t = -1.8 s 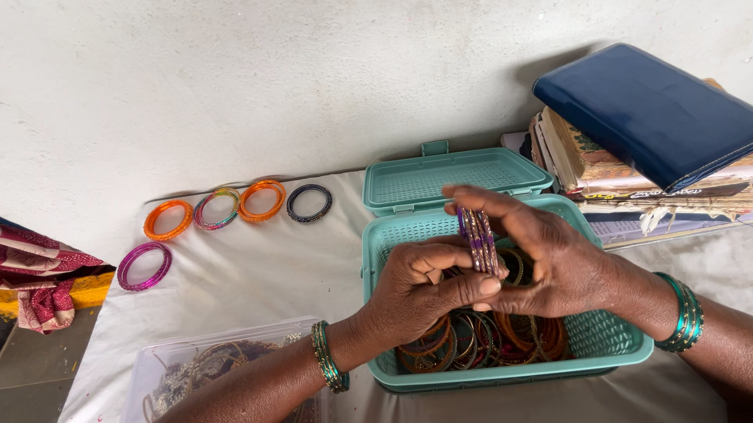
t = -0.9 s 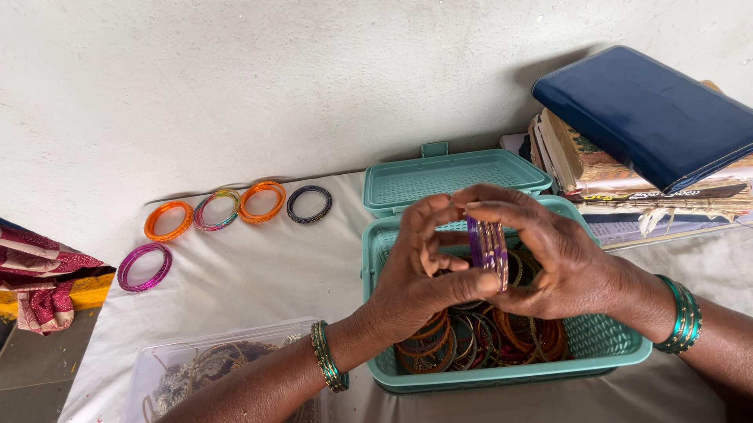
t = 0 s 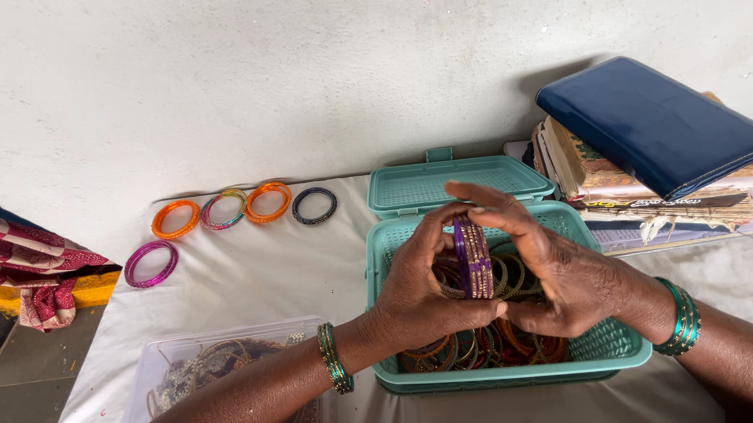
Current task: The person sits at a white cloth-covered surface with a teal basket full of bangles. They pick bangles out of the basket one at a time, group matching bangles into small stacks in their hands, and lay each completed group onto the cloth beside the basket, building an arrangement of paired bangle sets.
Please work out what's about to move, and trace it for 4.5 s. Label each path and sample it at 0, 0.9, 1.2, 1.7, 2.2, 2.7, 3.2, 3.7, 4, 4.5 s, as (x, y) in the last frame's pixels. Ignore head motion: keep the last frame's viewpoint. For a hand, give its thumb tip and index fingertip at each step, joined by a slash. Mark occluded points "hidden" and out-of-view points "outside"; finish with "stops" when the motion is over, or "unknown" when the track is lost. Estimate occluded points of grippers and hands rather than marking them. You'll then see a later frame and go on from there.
purple and gold bangle stack: (473, 258) (534, 304) (547, 305) (402, 178) (230, 273) (236, 276) (242, 278) (247, 279) stops
left hand: (501, 311)/(475, 209) (560, 359)/(523, 212) (571, 358)/(533, 212) (455, 202)/(399, 124) (256, 247)/(241, 213) (255, 272)/(235, 254) (256, 274)/(231, 255) (260, 279)/(229, 252) (257, 273)/(229, 245) (449, 297)/(441, 279)
right hand: (506, 313)/(473, 212) (514, 361)/(483, 240) (522, 370)/(492, 243) (529, 300)/(508, 209) (526, 270)/(509, 206) (532, 269)/(514, 209) (533, 269)/(515, 210) (535, 271)/(517, 214) (533, 275)/(511, 222) (543, 292)/(512, 269)

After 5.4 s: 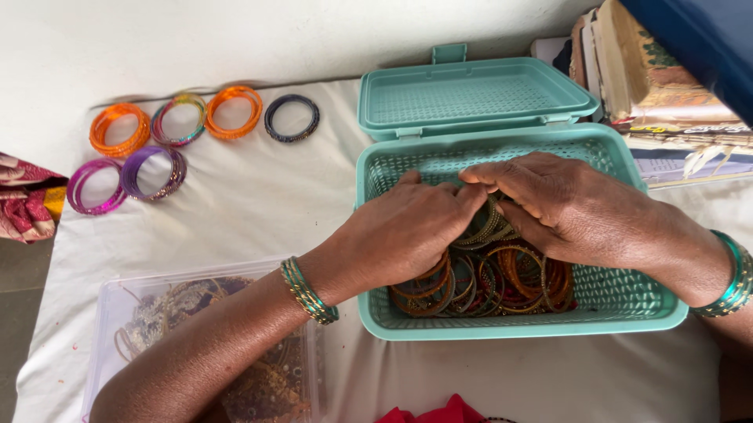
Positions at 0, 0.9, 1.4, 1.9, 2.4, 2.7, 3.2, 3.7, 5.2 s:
gold bangle set: hidden (490, 193) (520, 163) (551, 142) (536, 159) (515, 185) (488, 201) (478, 219) (294, 72)
pink and violet bangles: hidden (474, 203) (456, 165) (434, 172) hidden hidden hidden hidden (426, 213)
left hand: (443, 228)/(471, 200) (475, 197)/(466, 147) (458, 190)/(449, 144) (456, 219)/(468, 175) (475, 231)/(470, 180) (512, 258)/(528, 217) (508, 237)/(495, 181) (457, 162)/(483, 190) (321, 119)/outside
right hand: (501, 214)/(468, 166) (484, 248)/(468, 137) (498, 220)/(504, 118) (539, 169)/(541, 80) (524, 185)/(517, 98) (519, 209)/(491, 130) (525, 175)/(492, 126) (478, 268)/(465, 149) (518, 180)/(500, 156)

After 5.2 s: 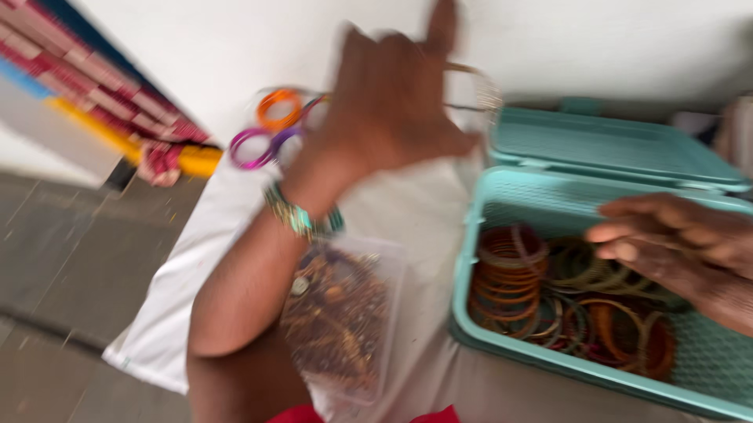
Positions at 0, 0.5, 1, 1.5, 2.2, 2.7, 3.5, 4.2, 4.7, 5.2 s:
gold bangle set: (471, 96) (351, 162) (351, 168) (350, 165) stops
pink and violet bangles: (520, 244) (520, 244) (520, 244) (520, 244) hidden hidden (584, 232) (652, 242) (659, 238) (649, 240)
left hand: (459, 140)/(438, 25) (358, 167)/(351, 141) (355, 176)/(352, 149) (359, 172)/(354, 139) (529, 270)/(552, 259) (523, 275)/(563, 242) (565, 258)/(582, 219) (601, 240)/(584, 215) (601, 207)/(597, 229) (634, 247)/(626, 212)
right hand: (628, 246)/(612, 218) (634, 245)/(630, 212) (628, 247)/(619, 214) (627, 253)/(614, 218) (613, 263)/(610, 225) (613, 261)/(609, 226) (597, 282)/(598, 219) (600, 301)/(632, 184) (611, 301)/(643, 192) (620, 295)/(648, 199)

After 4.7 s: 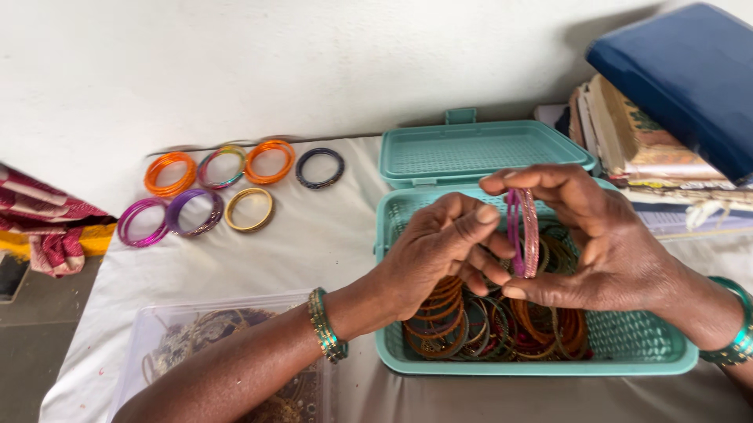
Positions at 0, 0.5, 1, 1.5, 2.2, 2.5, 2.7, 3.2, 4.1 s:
pink and violet bangles: (522, 233) (524, 232) (525, 223) (232, 199) (254, 206) stops
left hand: (480, 211)/(489, 227) (513, 241)/(510, 206) (516, 260)/(507, 200) (257, 203)/(247, 164) (263, 215)/(258, 177) (263, 218)/(256, 175) (259, 207)/(251, 174) (449, 292)/(457, 278) (446, 278)/(454, 256)
right hand: (513, 292)/(509, 190) (523, 282)/(517, 194) (531, 277)/(516, 186) (519, 255)/(511, 161) (516, 250)/(509, 166) (516, 250)/(507, 164) (514, 253)/(503, 168) (519, 247)/(500, 204) (511, 256)/(492, 211)

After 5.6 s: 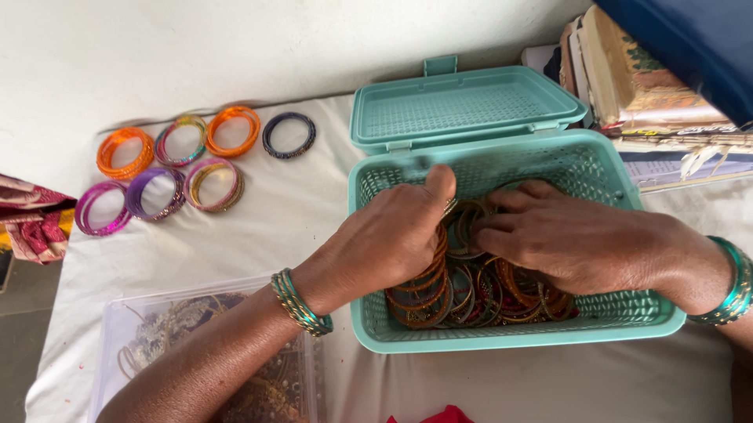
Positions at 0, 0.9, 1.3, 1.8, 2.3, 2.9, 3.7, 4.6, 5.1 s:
stone-studded bangle pair: (448, 208) (455, 196) (456, 193) (436, 171) (436, 172) (447, 178) (461, 200) (455, 187) (462, 196)
bunch of yellow-gold bangles: (474, 228) (494, 217) (496, 231) (484, 188) (506, 145) (511, 194) (508, 216) (508, 215) (503, 209)
left hand: (432, 224)/(444, 182) (450, 181)/(459, 145) (451, 185)/(453, 145) (430, 166)/(428, 132) (427, 165)/(433, 137) (456, 190)/(452, 161) (461, 214)/(465, 205) (450, 210)/(467, 209) (452, 219)/(472, 218)
right hand: (549, 260)/(490, 247) (536, 247)/(487, 234) (543, 255)/(498, 247) (505, 183)/(486, 144) (533, 128)/(559, 167) (508, 184)/(492, 161) (541, 256)/(513, 245) (524, 256)/(502, 252) (543, 245)/(511, 231)

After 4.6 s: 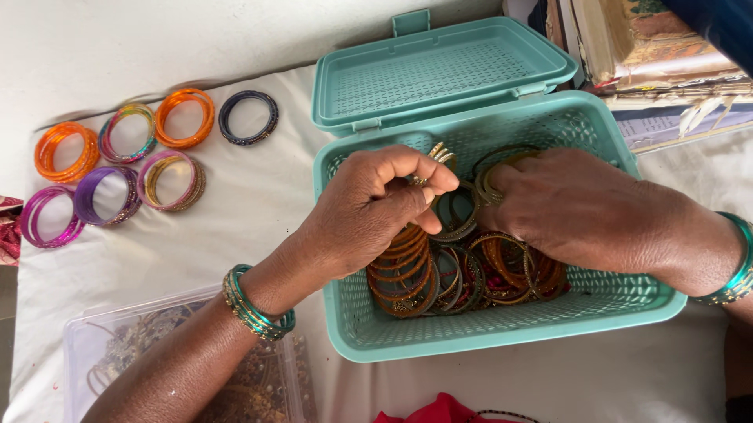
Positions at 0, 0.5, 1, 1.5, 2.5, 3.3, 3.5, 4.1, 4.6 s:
stone-studded bangle pair: (434, 162) (442, 172) (423, 185) (425, 144) (420, 164) (418, 168) (424, 172) (430, 169) (458, 161)
bunch of yellow-gold bangles: (493, 188) (487, 179) (499, 187) (513, 198) stops
white bangle: (455, 214) (455, 214) (451, 224) (456, 193) (434, 184) (430, 175) (436, 175) (433, 180) (442, 189)
thin yellow-gold bangle: hidden hidden hidden (476, 174) (491, 141) (482, 141) (478, 154) (506, 173) (536, 164)
left hand: (429, 189)/(449, 186) (432, 199)/(454, 195) (428, 152)/(449, 155) (429, 151)/(436, 141) (436, 175)/(426, 167) (422, 179)/(416, 141) (432, 179)/(421, 138) (442, 176)/(429, 129) (475, 191)/(460, 119)
right hand: (511, 229)/(489, 225) (531, 215)/(497, 202) (507, 238)/(477, 218) (499, 167)/(485, 175) (524, 122)/(510, 136) (502, 136)/(501, 139) (502, 133)/(488, 132) (514, 148)/(497, 141) (524, 205)/(498, 113)

